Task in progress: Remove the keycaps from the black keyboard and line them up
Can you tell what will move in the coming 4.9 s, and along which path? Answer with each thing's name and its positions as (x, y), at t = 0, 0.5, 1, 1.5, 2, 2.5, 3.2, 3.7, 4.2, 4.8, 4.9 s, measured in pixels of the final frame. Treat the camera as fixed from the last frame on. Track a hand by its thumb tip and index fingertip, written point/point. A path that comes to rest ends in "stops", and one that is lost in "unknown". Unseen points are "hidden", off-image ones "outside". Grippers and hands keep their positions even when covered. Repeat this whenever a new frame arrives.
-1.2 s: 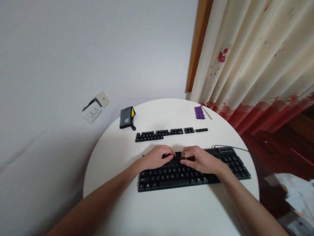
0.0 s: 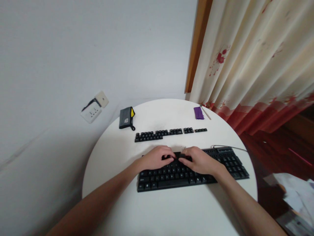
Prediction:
wire keycap puller with black handle: (183, 155) (182, 150) (183, 145) (184, 143) (189, 139) (190, 140) (189, 140) (189, 140) (188, 140) (188, 149) (187, 151)
black keycap: hidden (180, 162) (174, 152) (177, 153) (168, 137) (165, 139) (164, 137) stops
left hand: (174, 159)/(176, 161) (175, 161)/(177, 160) (176, 156)/(174, 154) (176, 155)/(179, 152) (169, 139)/(168, 137) (166, 142)/(166, 138) (165, 139)/(164, 127) (164, 139)/(162, 127) (164, 139)/(162, 127) (176, 158)/(180, 160) (178, 160)/(182, 161)
right hand: (180, 159)/(184, 164) (180, 152)/(182, 159) (179, 147)/(179, 152) (181, 145)/(180, 151) (186, 139)/(182, 146) (186, 139)/(181, 146) (186, 139)/(181, 146) (185, 139)/(182, 147) (184, 140)/(181, 147) (185, 151)/(183, 154) (185, 154)/(186, 158)

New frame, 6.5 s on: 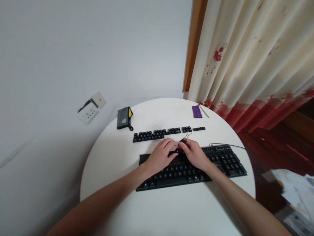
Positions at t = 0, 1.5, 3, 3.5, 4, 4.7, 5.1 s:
wire keycap puller with black handle: (183, 142) (188, 137) (188, 137) (188, 139) (190, 150) (186, 146) (189, 140)
black keycap: (177, 149) (166, 138) (165, 136) stops
black keycap: hidden hidden hidden hidden hidden (186, 159) (182, 150)
left hand: (177, 153)/(179, 148) (168, 141)/(167, 134) (164, 138)/(164, 129) (170, 141)/(174, 136) (181, 156)/(182, 159) (181, 156)/(182, 159) (183, 155)/(181, 150)
right hand: (180, 143)/(180, 149) (184, 137)/(183, 144) (184, 137)/(183, 143) (185, 141)/(182, 140) (187, 153)/(187, 157) (183, 148)/(187, 156) (184, 141)/(184, 148)

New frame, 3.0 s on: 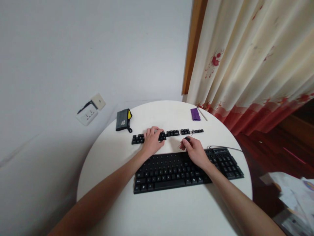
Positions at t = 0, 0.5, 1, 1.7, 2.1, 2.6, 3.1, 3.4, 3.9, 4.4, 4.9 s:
wire keycap puller with black handle: (187, 139) (187, 142) (188, 152) (184, 148) (187, 142) (186, 140) (185, 141) (184, 141) (190, 137) stops
black keycap: hidden hidden hidden (185, 161) (180, 152) (177, 149) (177, 151) (178, 152) (169, 134) (169, 139) (167, 138)
left hand: (163, 140)/(163, 131) (169, 143)/(172, 138) (180, 158)/(180, 162) (180, 159)/(181, 162) (182, 157)/(180, 152) (176, 151)/(178, 147) (178, 153)/(181, 150) (178, 153)/(180, 151) (170, 136)/(170, 134) (170, 141)/(170, 140) (168, 140)/(168, 133)
right hand: (183, 139)/(182, 145) (183, 143)/(180, 142) (185, 156)/(185, 159) (182, 151)/(186, 159) (183, 143)/(183, 150) (181, 140)/(180, 145) (180, 141)/(181, 148) (180, 141)/(181, 149) (187, 135)/(184, 144) stops

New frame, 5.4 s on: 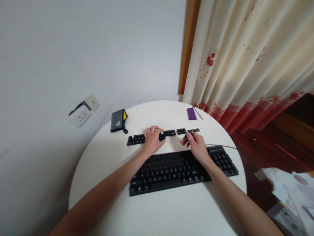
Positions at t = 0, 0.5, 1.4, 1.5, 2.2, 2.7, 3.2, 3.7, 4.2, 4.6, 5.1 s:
wire keycap puller with black handle: (190, 134) (190, 138) (186, 147) (183, 145) (183, 139) (183, 139) (186, 138) (186, 138) (188, 137) (191, 138) (190, 150)
black keycap: hidden hidden hidden hidden (173, 145) (175, 147) (168, 139) stops
left hand: (164, 140)/(164, 132) (169, 140)/(172, 138) (171, 142)/(173, 144) (171, 143)/(173, 144) (174, 148)/(176, 143) (175, 149)/(177, 147) (169, 142)/(169, 140) (167, 140)/(166, 132) (166, 139)/(165, 131) (170, 142)/(174, 141) (173, 150)/(174, 152)
right hand: (187, 132)/(184, 139) (186, 141)/(184, 144) (182, 151)/(185, 158) (180, 149)/(185, 156) (178, 139)/(176, 143) (179, 139)/(178, 146) (180, 137)/(178, 145) (180, 137)/(178, 145) (183, 135)/(180, 143) (187, 138)/(186, 142) (188, 154)/(190, 158)

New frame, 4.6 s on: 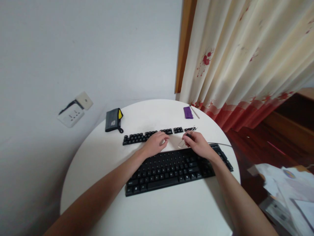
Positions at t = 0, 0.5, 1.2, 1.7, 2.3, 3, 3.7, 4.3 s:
wire keycap puller with black handle: (188, 136) (187, 149) (183, 145) (181, 141) (182, 137) (183, 137) (188, 133) (188, 133)
black keycap: hidden hidden hidden (171, 145) (172, 144) (172, 144) (167, 137) (167, 137)
left hand: (167, 141)/(170, 140) (169, 149)/(171, 151) (170, 151)/(170, 154) (174, 151)/(172, 146) (171, 146)/(174, 143) (172, 147)/(173, 144) (169, 139)/(169, 137) (169, 139)/(169, 137)
right hand: (183, 137)/(183, 141) (184, 153)/(186, 156) (180, 149)/(183, 155) (176, 141)/(173, 145) (177, 136)/(175, 140) (178, 136)/(176, 140) (184, 132)/(181, 137) (184, 131)/(181, 136)

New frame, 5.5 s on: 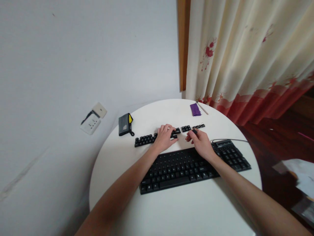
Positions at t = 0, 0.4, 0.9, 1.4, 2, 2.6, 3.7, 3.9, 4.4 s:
wire keycap puller with black handle: (194, 132) (195, 132) (195, 132) (197, 130) (205, 125) (217, 144) (207, 153) (211, 151) (214, 151)
left hand: (177, 139)/(176, 131) (177, 139)/(176, 127) (176, 137)/(175, 126) (176, 137)/(174, 126) (176, 134)/(177, 126) (178, 136)/(181, 136) stops
right hand: (190, 131)/(187, 136) (190, 131)/(188, 136) (190, 131)/(187, 136) (192, 129)/(190, 134) (200, 124)/(196, 128) (209, 143)/(208, 147) (204, 153)/(202, 156) (206, 150)/(204, 155) (209, 147)/(208, 152)

